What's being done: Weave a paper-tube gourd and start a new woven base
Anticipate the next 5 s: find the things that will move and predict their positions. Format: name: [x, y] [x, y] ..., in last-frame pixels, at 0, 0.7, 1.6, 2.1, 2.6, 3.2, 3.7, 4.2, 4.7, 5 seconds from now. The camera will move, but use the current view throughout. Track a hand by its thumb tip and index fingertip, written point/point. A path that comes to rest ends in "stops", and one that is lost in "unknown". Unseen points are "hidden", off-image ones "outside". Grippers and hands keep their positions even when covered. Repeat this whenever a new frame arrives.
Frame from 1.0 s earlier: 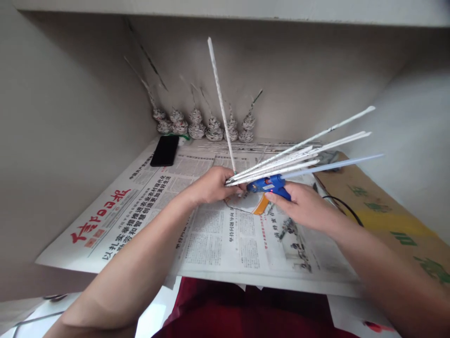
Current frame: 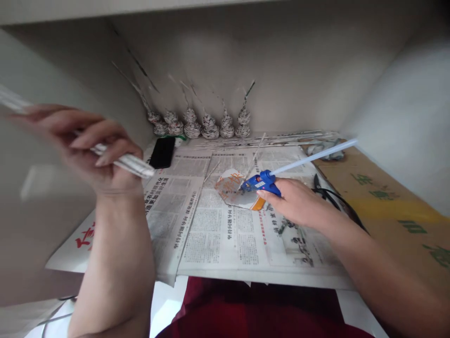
bundle of rolled paper tubes: [239, 148] [199, 135] [200, 142] [196, 145] [198, 138] [205, 134] [204, 132] [207, 130] [211, 128] [212, 127]

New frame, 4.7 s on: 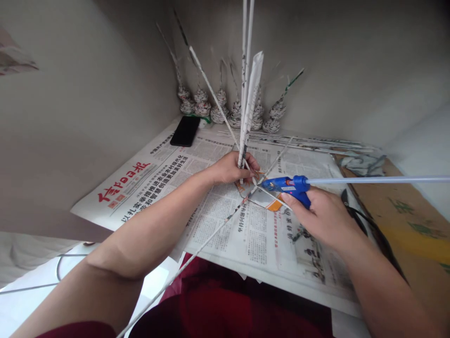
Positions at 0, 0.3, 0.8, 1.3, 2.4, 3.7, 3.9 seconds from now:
bundle of rolled paper tubes: [247, 113] [248, 112] [246, 138] [237, 132] [263, 123] [263, 139] [258, 136]
rolled paper tube: [214, 98] [215, 98] [216, 121] [214, 134] [218, 148] stops
rolled paper tube: hidden hidden hidden hidden hidden [263, 77] [242, 85]
left hand: [255, 177]/[257, 171] [256, 177]/[257, 171] [249, 165]/[238, 170] [256, 160]/[251, 161] [264, 168]/[263, 161] [265, 174]/[262, 167] [268, 171]/[258, 169]

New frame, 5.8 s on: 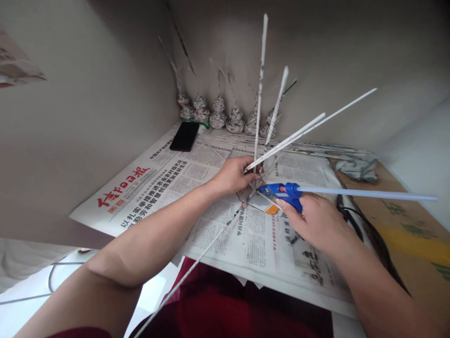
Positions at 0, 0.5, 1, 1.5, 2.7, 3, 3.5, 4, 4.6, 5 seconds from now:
bundle of rolled paper tubes: [269, 147] [274, 146] [273, 149] [277, 147] [274, 147] [276, 149] [279, 152] [280, 161] [259, 121] [215, 68]
rolled paper tube: [261, 86] [271, 91] [257, 95] [289, 85] [282, 81] [288, 83] [305, 126] [323, 170] stops
rolled paper tube: [276, 111] [281, 113] [281, 113] [282, 116] [272, 117] [274, 115] [268, 116] [263, 122] [222, 129] [224, 155]
left hand: [259, 177]/[260, 173] [261, 177]/[260, 174] [261, 178]/[260, 175] [261, 180]/[268, 174] [262, 178]/[257, 177] [263, 178]/[259, 178] [260, 178]/[259, 177] [261, 182]/[255, 181] [242, 158]/[237, 156] [210, 122]/[202, 110]

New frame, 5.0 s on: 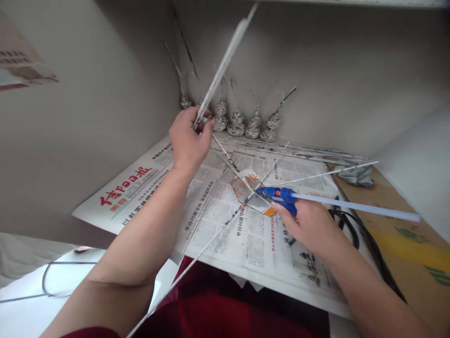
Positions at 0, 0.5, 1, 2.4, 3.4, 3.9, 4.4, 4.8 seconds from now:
blue hot glue gun: [281, 196] [281, 196] [283, 195] [284, 194] [284, 194] [285, 194] [287, 193] [291, 191]
bundle of rolled paper tubes: [219, 75] [278, 175] [283, 184] [267, 122] [242, 127] [250, 131] [252, 130] [255, 130]
rolled paper tube: [226, 157] [191, 172] hidden [230, 195] stops
rolled paper tube: hidden hidden hidden hidden [243, 103] [255, 104] [260, 101] [265, 99]
left hand: [213, 125]/[206, 113] [241, 186]/[238, 184] [243, 192]/[250, 195] [254, 152]/[256, 162] [257, 161]/[260, 155] [258, 164]/[261, 160] [259, 164]/[261, 160] [263, 166]/[262, 163]

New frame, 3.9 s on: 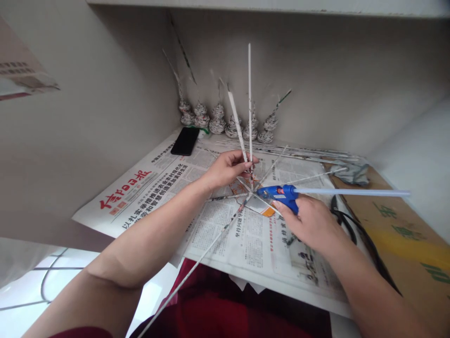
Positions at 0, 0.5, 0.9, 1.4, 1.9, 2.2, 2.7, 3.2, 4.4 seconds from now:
bundle of rolled paper tubes: [246, 133] [248, 133] [251, 133] [255, 132] [265, 137] [274, 142] [254, 133] [248, 134] [245, 141]
rolled paper tube: [250, 108] [255, 105] [259, 103] [268, 100] [333, 102] [342, 147] [245, 263] [293, 276] [293, 276]
left hand: [254, 166]/[258, 162] [256, 166]/[258, 161] [259, 167]/[258, 164] [261, 170]/[260, 167] [267, 179]/[265, 175] [269, 184]/[266, 181] [262, 179]/[255, 184] [259, 178]/[254, 183] [257, 177]/[253, 183]

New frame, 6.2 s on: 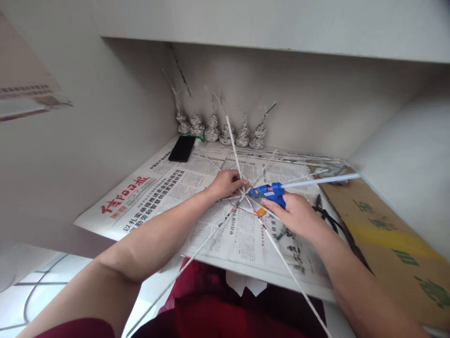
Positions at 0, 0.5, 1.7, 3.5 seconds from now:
blue hot glue gun: [270, 192] [293, 178] outside outside
bundle of rolled paper tubes: [234, 150] [234, 169] [237, 171] [238, 175]
left hand: [249, 183]/[243, 186] [240, 171]/[234, 177] [235, 173]/[234, 175] [235, 178]/[234, 178]
right hand: [267, 200]/[272, 206] [286, 184]/[288, 187] [448, 184]/[448, 185] outside

